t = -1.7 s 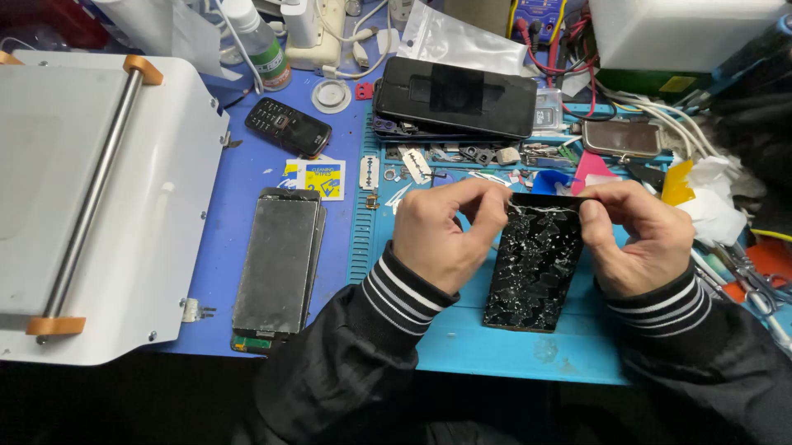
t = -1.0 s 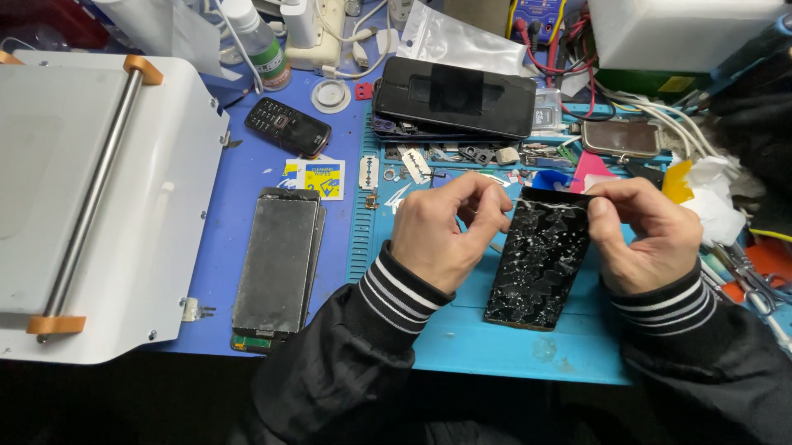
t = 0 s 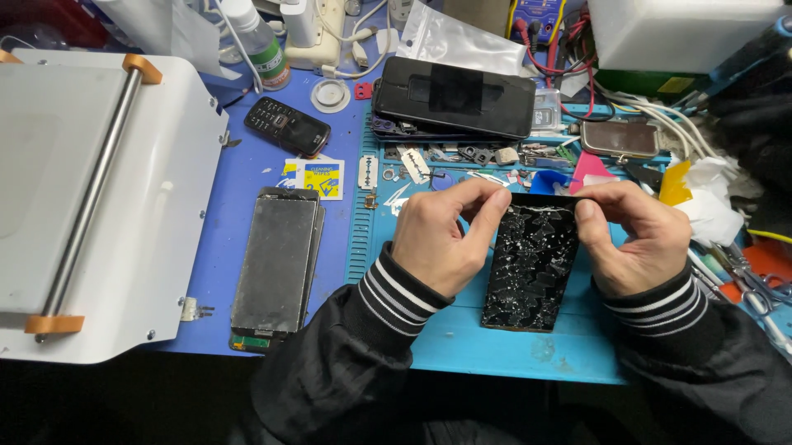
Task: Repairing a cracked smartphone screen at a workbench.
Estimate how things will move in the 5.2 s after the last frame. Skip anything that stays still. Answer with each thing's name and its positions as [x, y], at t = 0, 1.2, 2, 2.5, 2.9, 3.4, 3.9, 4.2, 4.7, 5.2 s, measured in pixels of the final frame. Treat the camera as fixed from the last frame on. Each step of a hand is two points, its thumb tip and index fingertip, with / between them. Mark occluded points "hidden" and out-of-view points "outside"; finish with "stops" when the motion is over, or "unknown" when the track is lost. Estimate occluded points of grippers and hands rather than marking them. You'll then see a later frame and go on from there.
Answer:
cracked black smartphone screen: [532, 262] [538, 265] [539, 263] [556, 241] [549, 251] [552, 254] [554, 256] [553, 256] [551, 257] [566, 261]
left hand: [505, 196]/[505, 207] [503, 197]/[497, 218] [474, 221]/[472, 249] [481, 282]/[465, 296] [481, 282]/[487, 274] [469, 276]/[489, 269] [482, 274]/[480, 282] [497, 291]/[460, 320] [485, 238]/[488, 234] [548, 208]/[542, 214]
right hand: [586, 204]/[577, 199] [576, 200]/[566, 196] [588, 199]/[577, 196] [618, 181]/[607, 179] [606, 193]/[597, 188] [606, 197]/[597, 191] [608, 200]/[599, 193] [607, 199]/[598, 193] [606, 199]/[598, 195] [612, 203]/[598, 197]

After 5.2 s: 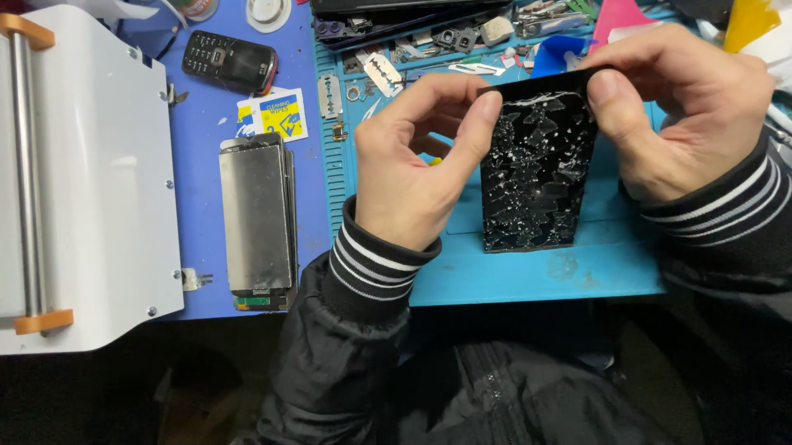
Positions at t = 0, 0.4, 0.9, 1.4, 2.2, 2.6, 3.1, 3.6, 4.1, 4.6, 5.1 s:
cracked black smartphone screen: [536, 163] [526, 163] [508, 169] stops
left hand: [495, 103]/[492, 110] [488, 112]/[495, 107] [435, 94]/[445, 155] [473, 120]/[487, 117] [481, 117]/[499, 103] [470, 119]/[484, 115] [471, 108]/[484, 110] [439, 99]/[434, 163] [475, 125]/[482, 122] [479, 108]/[484, 120] [474, 102]/[489, 114]
right hand: [600, 70]/[584, 65] [558, 93]/[565, 63] [507, 92]/[528, 80] [502, 76]/[522, 77] [508, 86]/[522, 68] [510, 75]/[517, 78] [503, 108]/[518, 70] [500, 99]/[518, 69] [509, 78]/[513, 82] [509, 115]/[518, 68] [508, 103]/[514, 63]

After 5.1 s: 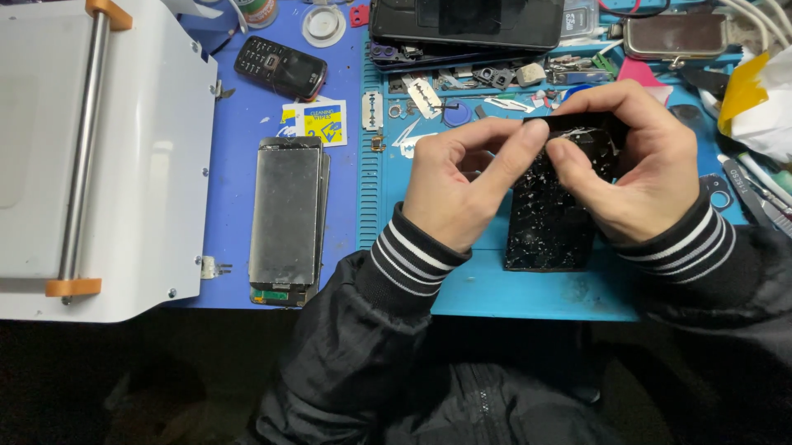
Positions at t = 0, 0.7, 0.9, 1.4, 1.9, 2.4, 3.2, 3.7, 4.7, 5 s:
left hand: [541, 134]/[544, 146] [518, 128]/[517, 173] [540, 132]/[529, 162] [521, 155]/[544, 151] [530, 149]/[536, 167] [536, 159]/[535, 140] [536, 135]/[529, 145] [530, 146]/[528, 139] [528, 149]/[526, 148] [538, 143]/[537, 146]

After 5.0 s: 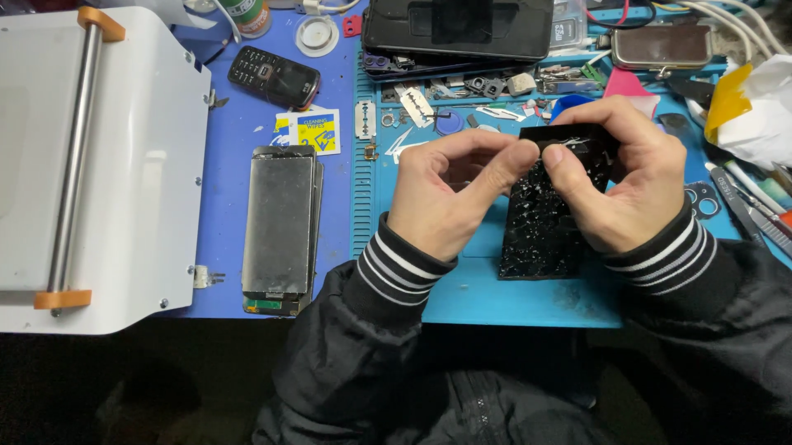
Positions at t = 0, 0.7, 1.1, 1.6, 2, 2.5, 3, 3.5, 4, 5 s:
right hand: [552, 149]/[558, 129] [536, 153]/[556, 133] [534, 140]/[556, 132] [546, 136]/[559, 134] [547, 168]/[559, 131] [566, 158]/[560, 131] [568, 149]/[559, 127] [564, 145]/[555, 127] [560, 142]/[558, 130] [563, 131]/[562, 138]

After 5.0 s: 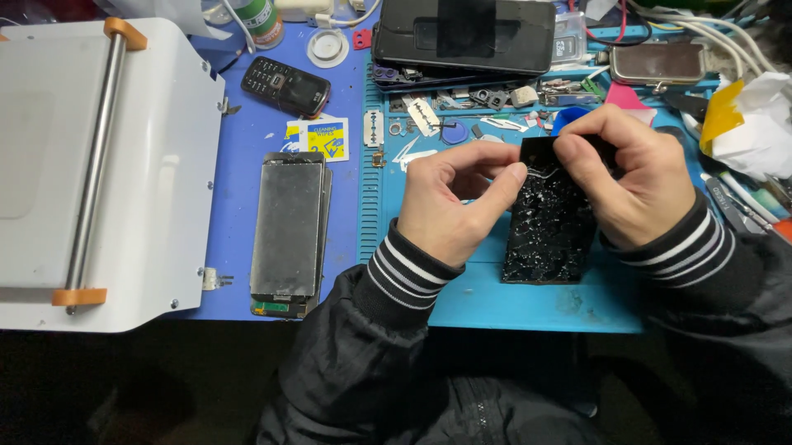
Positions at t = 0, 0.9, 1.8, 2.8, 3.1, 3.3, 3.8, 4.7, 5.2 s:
right hand: [564, 142]/[563, 148] [575, 166]/[559, 138] [566, 156]/[558, 135] [592, 153]/[578, 74] [562, 147]/[583, 147] [576, 156]/[582, 147] [565, 149]/[579, 148] [578, 167]/[580, 145] [582, 159]/[590, 140]

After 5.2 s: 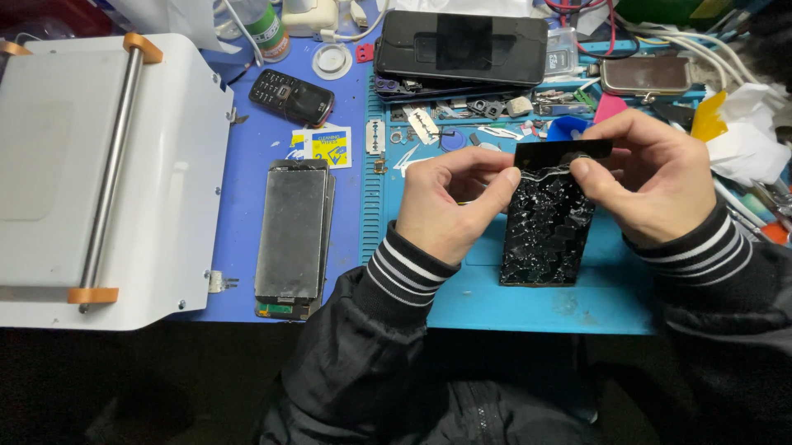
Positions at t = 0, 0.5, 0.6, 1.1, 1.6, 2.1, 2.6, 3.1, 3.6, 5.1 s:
right hand: [574, 165]/[582, 147] [575, 169]/[580, 144] [582, 169]/[576, 155] [583, 171]/[583, 155] [580, 168]/[578, 153] [583, 172]/[586, 162] [581, 168]/[581, 155] [593, 159]/[592, 165] [595, 153]/[591, 167] [587, 181]/[582, 170]

